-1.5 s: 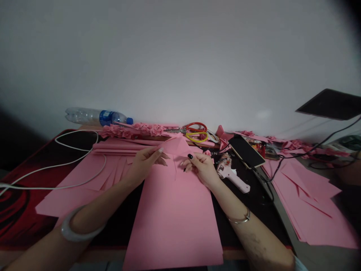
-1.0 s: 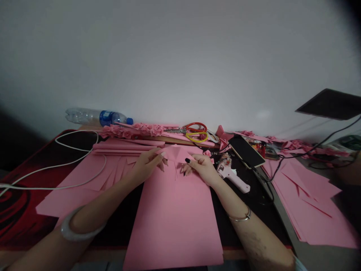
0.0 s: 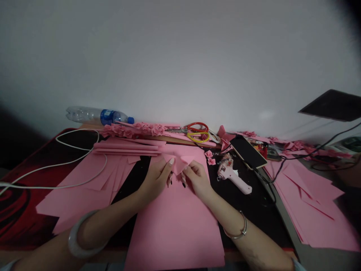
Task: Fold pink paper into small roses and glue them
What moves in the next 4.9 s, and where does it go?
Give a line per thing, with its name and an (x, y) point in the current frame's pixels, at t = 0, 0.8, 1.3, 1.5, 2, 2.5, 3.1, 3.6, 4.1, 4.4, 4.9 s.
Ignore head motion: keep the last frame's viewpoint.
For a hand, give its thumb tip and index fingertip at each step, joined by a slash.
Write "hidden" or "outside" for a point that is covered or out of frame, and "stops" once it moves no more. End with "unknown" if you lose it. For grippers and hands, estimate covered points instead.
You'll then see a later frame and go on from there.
small folded pink paper: (178, 165) (181, 163) (180, 162) (180, 162) (179, 159) (178, 160) (175, 156) (177, 161) (176, 163) (176, 167) (176, 170)
left hand: (173, 160)/(170, 178) (176, 162)/(173, 178) (175, 163)/(174, 176) (175, 163)/(175, 174) (175, 161)/(175, 171) (176, 157)/(176, 158) (174, 157)/(163, 139) (178, 160)/(176, 160) (180, 164)/(178, 167) (182, 175)/(180, 179) (176, 163)/(175, 162)
right hand: (183, 165)/(185, 173) (185, 167)/(183, 180) (180, 167)/(179, 176) (180, 167)/(178, 176) (180, 166)/(177, 175) (177, 166)/(176, 176) (184, 159)/(184, 157) (184, 160)/(186, 167) (181, 161)/(183, 165) (179, 167)/(188, 174) (179, 166)/(184, 174)

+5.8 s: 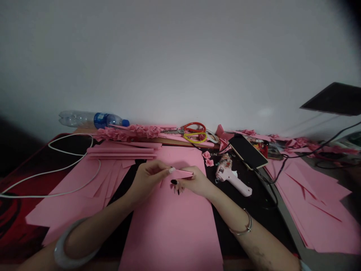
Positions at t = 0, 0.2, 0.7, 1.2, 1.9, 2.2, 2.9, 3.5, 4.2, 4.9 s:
small folded pink paper: (179, 175) (178, 175) (174, 171) (173, 171) (179, 190) (179, 191) (178, 184) (177, 181) (175, 180) (177, 183)
left hand: (172, 171)/(169, 175) (170, 167)/(165, 174) (176, 173)/(176, 174) (176, 173)/(171, 180) (176, 194)/(174, 199) (178, 194)/(176, 200) (178, 187)/(178, 192) (176, 185)/(179, 180) (176, 187)/(179, 181) (177, 186)/(183, 181)
right hand: (173, 182)/(173, 185) (174, 184)/(172, 184) (178, 168)/(179, 174) (177, 170)/(179, 178) (173, 185)/(183, 190) (173, 180)/(186, 189) (180, 176)/(185, 185) (181, 188)/(178, 182) (176, 177)/(183, 180) (176, 175)/(185, 180)

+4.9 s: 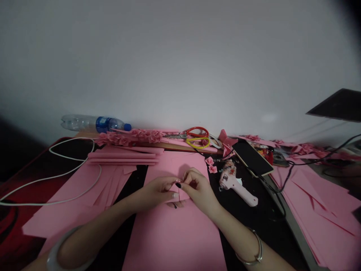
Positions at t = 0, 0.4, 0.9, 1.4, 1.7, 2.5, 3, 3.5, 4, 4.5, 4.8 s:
left hand: (180, 195)/(186, 189) (183, 196)/(187, 189) (183, 197)/(186, 193) (183, 197)/(188, 191) (182, 195)/(188, 179) (181, 197)/(186, 170) (180, 195)/(186, 172) (177, 180)/(177, 187) (175, 182)/(178, 188) stops
right hand: (179, 182)/(187, 189) (179, 182)/(188, 189) (178, 183)/(187, 191) (179, 181)/(187, 190) (180, 180)/(185, 183) (179, 181)/(190, 191) (180, 182)/(188, 190) (180, 180)/(187, 186) (180, 180)/(185, 179) stops

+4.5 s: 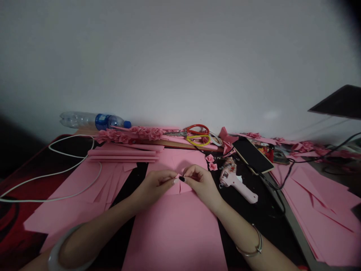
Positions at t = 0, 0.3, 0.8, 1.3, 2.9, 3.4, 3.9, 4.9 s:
small folded pink paper: (179, 185) (179, 186) (179, 187) (179, 188) (180, 196) (181, 191) (181, 190) (176, 196)
left hand: (175, 180)/(177, 186) (176, 180)/(177, 187) (176, 181)/(168, 191) (178, 182)/(168, 191) (178, 186)/(169, 196) (178, 183)/(173, 194) (177, 182)/(173, 192) (178, 183)/(173, 190)
right hand: (181, 178)/(187, 178) (181, 177)/(186, 176) (180, 178)/(186, 179) (180, 178)/(185, 180) (186, 193)/(188, 196) (180, 187)/(190, 194) stops

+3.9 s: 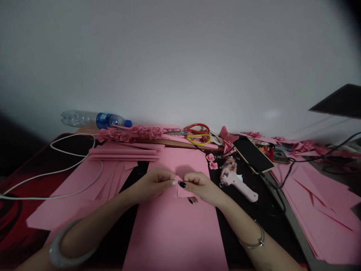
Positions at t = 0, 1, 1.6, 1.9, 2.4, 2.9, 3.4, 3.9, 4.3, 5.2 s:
small folded pink paper: (182, 189) (176, 194) (177, 182) (178, 186) (181, 180) (184, 178) (177, 167) (176, 166) (178, 174) (178, 173)
left hand: (178, 181)/(173, 191) (179, 181)/(174, 189) (173, 169)/(165, 181) (179, 174)/(172, 185) (177, 171)/(173, 179) (180, 180)/(174, 184) (174, 166)/(166, 171) (180, 171)/(177, 181) (185, 182)/(184, 191) (185, 180)/(184, 190)
right hand: (181, 183)/(191, 190) (179, 185)/(191, 192) (185, 171)/(184, 176) (181, 173)/(184, 185) (183, 171)/(189, 186) (186, 171)/(195, 182) (197, 162)/(192, 160) (192, 171)/(188, 154) (190, 170)/(185, 166) (190, 169)/(190, 176)

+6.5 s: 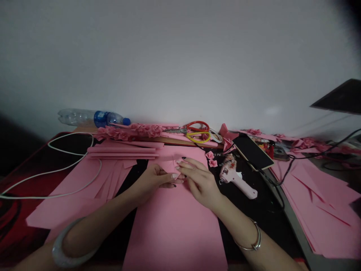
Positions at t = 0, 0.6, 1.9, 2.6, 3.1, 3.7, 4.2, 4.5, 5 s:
small folded pink paper: (173, 169) (177, 169) (176, 175) (176, 178) (177, 178) (175, 174) (176, 175) (178, 170) (179, 169)
left hand: (180, 176)/(181, 181) (181, 176)/(173, 183) (183, 184)/(184, 173) (185, 188)/(186, 166) (185, 189)/(185, 166) (183, 184)/(183, 164) (184, 188)/(185, 188) (181, 177)/(180, 175) (165, 155)/(180, 167)
right hand: (189, 176)/(177, 169) (184, 174)/(189, 170) (184, 172)/(186, 185) (182, 173)/(173, 173) (183, 170)/(186, 182) (182, 171)/(188, 186) (183, 172)/(184, 184) (187, 171)/(193, 184) (187, 176)/(185, 177)

